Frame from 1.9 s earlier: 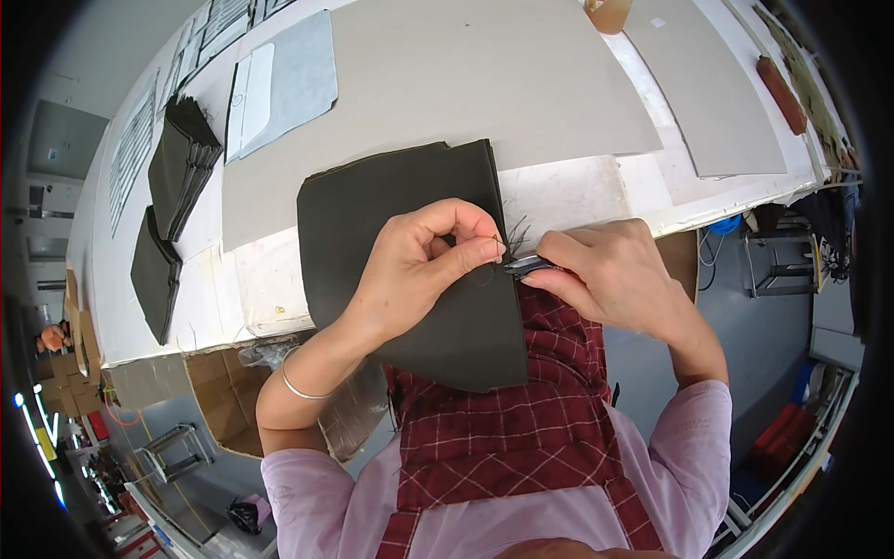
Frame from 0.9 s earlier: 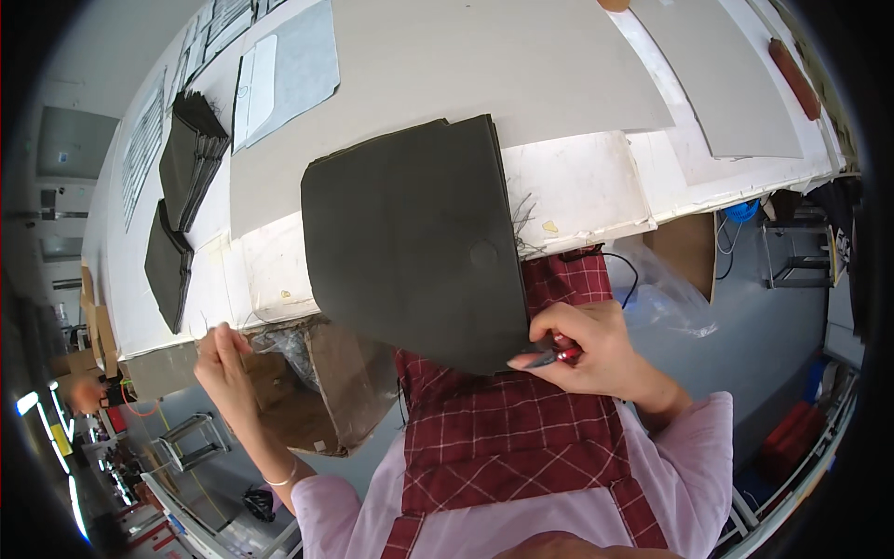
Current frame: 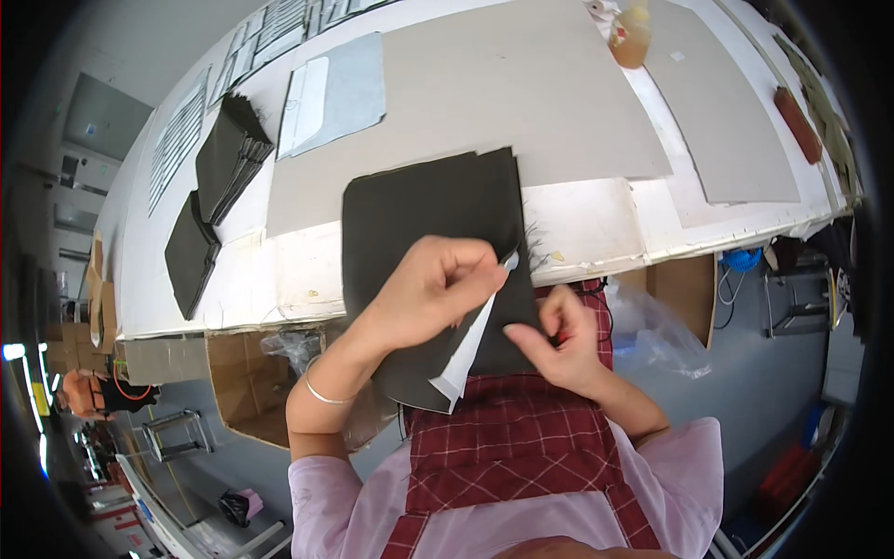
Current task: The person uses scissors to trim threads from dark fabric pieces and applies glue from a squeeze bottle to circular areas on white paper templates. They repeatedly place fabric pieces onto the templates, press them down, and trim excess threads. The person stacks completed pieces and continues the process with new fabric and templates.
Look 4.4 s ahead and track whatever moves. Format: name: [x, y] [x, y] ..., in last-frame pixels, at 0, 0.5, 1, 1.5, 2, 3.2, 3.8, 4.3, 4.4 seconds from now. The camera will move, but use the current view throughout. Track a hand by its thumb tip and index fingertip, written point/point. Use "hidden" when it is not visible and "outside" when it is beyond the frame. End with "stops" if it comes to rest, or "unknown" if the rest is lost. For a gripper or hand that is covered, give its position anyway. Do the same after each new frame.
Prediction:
red-handled thread snips: [553, 335] [611, 253] [535, 298] [456, 340] [443, 324] stops
dark fabric piece with white backing: [426, 273] [415, 172] [477, 233] stops
left hand: [502, 274]/[478, 299] [327, 108]/[323, 55] [388, 292]/[380, 292] [330, 231]/[331, 220] [400, 254]/[394, 247] [398, 253]/[392, 244] [399, 252]/[391, 244] [388, 255]/[375, 253] [374, 258]/[361, 257]
right hand: [507, 328]/[548, 321] [574, 239]/[607, 258] [617, 250]/[638, 254] [473, 321]/[478, 316] [465, 302]/[470, 302] [461, 304]/[471, 305] stops

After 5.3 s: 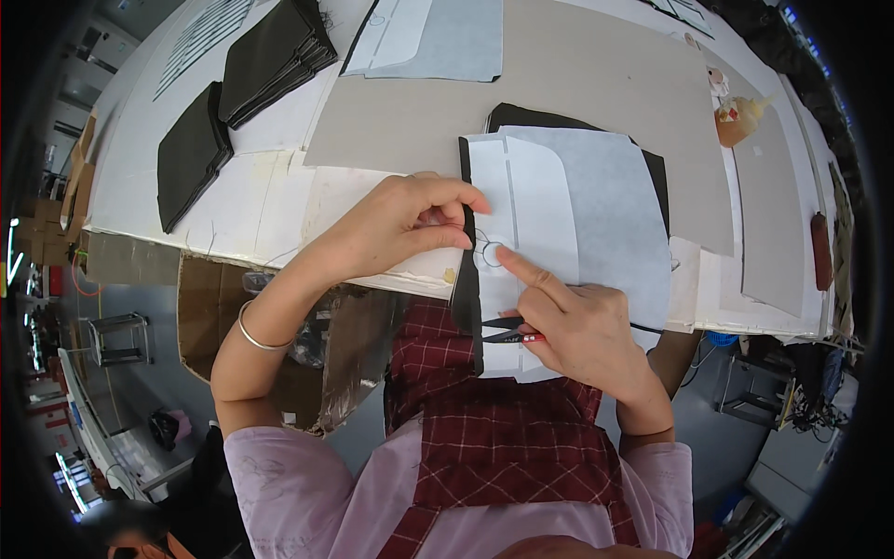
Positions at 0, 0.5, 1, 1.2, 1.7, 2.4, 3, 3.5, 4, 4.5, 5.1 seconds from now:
red-handled thread snips: [517, 333] [574, 275] [522, 205] [518, 205] [515, 200] [511, 195] [510, 194] [688, 286] [534, 234] [485, 219] [692, 269]
left hand: [464, 241]/[466, 223] [462, 229]/[459, 225] [464, 221]/[466, 219] [464, 221]/[466, 219] [463, 214]/[465, 213] [454, 200]/[456, 198] [427, 198]/[424, 200] [342, 322]/[332, 313] [446, 224]/[441, 221] [440, 217]/[436, 221] [457, 337]/[440, 360]
right hand: [524, 324]/[539, 316] [550, 309]/[585, 277] [510, 236]/[549, 216] [508, 233]/[550, 214] [501, 225]/[553, 209] [498, 221]/[542, 209] [499, 220]/[545, 203] [645, 299]/[682, 293] [531, 255]/[560, 238] [485, 236]/[518, 224] [665, 276]/[687, 283]

